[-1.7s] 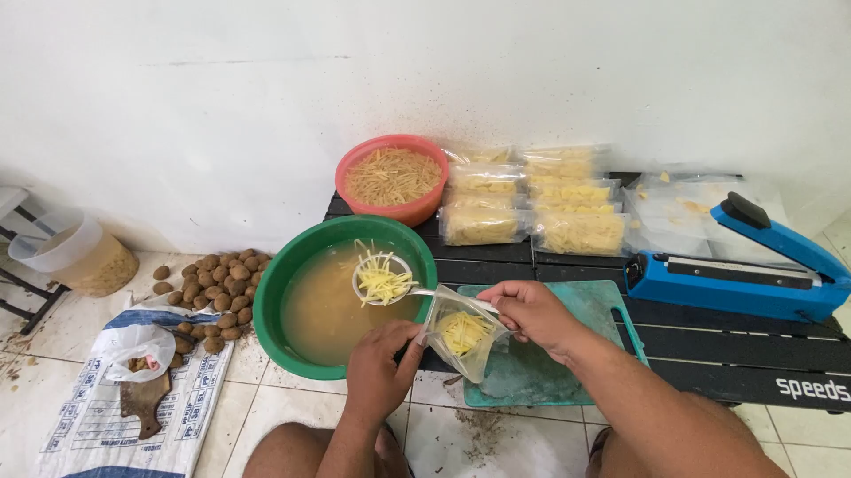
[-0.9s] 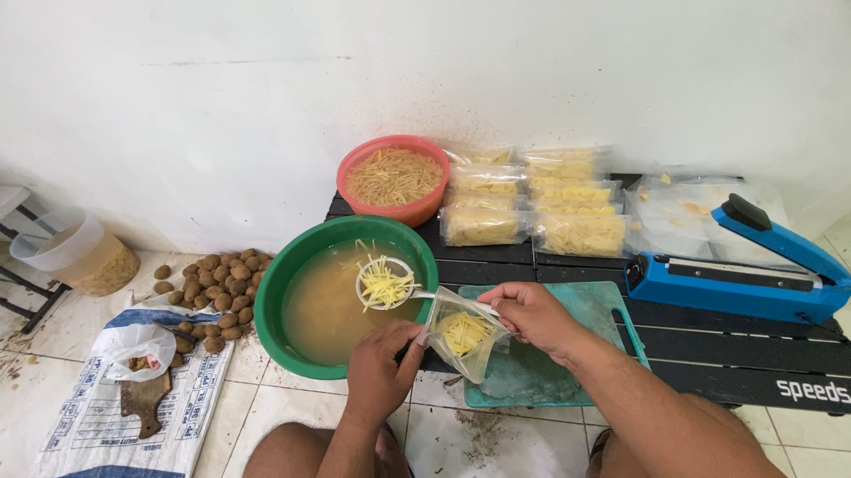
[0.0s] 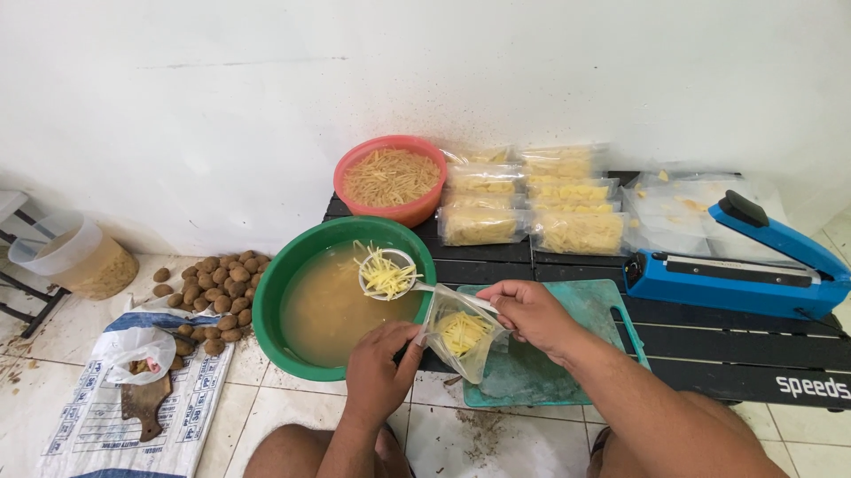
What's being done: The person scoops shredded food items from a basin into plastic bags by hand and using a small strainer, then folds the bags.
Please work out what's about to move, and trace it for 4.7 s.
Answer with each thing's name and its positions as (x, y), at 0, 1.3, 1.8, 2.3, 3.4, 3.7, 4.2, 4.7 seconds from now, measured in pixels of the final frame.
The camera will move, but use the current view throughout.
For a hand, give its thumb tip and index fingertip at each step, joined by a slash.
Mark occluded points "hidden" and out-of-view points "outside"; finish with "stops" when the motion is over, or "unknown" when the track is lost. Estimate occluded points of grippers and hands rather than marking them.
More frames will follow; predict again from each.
scoopful of shredded potato: (387, 275) (383, 276) (390, 271) (392, 276) (389, 275) (384, 275) (391, 273) (401, 265)

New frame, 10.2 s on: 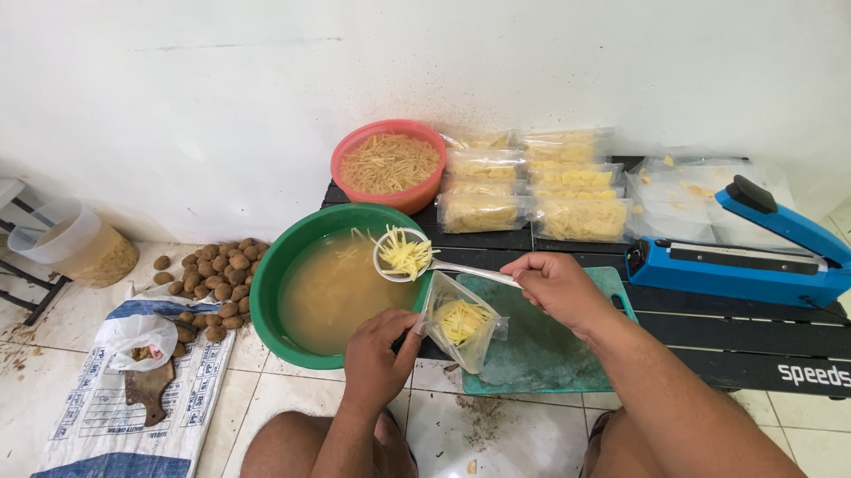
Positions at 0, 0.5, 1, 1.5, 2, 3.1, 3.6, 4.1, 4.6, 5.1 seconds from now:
small metal strainer: (435, 264) (430, 266) (431, 265) (418, 272) stops
scoopful of shredded potato: (406, 254) (400, 258) (400, 255) (386, 265) stops
right hand: (519, 277)/(502, 278) (516, 276)/(500, 278) (510, 278)/(495, 280) (501, 282)/(487, 284) stops

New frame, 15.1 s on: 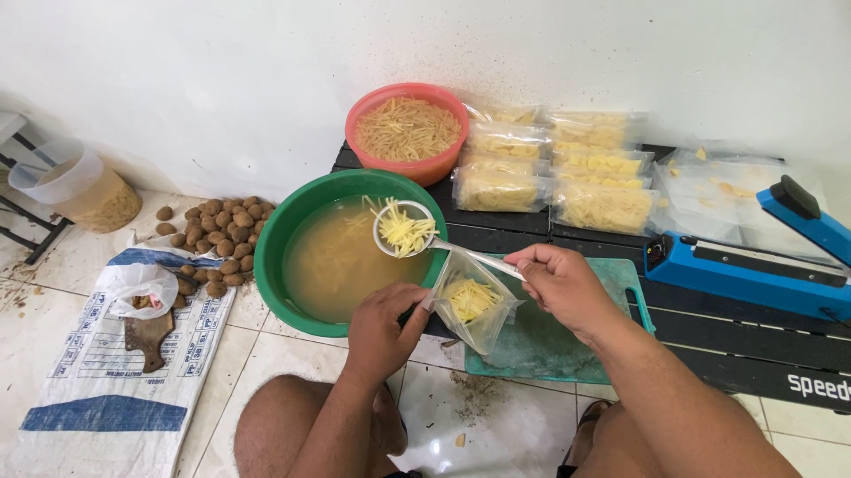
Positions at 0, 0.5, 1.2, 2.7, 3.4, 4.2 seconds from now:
small metal strainer: (437, 243) (436, 249) (438, 242) (505, 221) (534, 276) (482, 294)
scoopful of shredded potato: (404, 230) (404, 238) (404, 232) (459, 205) (485, 270) (451, 305)
left hand: (429, 304)/(434, 295) (427, 303)/(432, 295) (426, 304)/(432, 295) (424, 303)/(426, 292) (421, 298)/(423, 295) (419, 290)/(428, 292)
right hand: (523, 264)/(506, 262) (523, 263)/(507, 261) (524, 262)/(508, 260) (655, 249)/(628, 244) (718, 303)/(682, 307) (603, 328)/(566, 321)

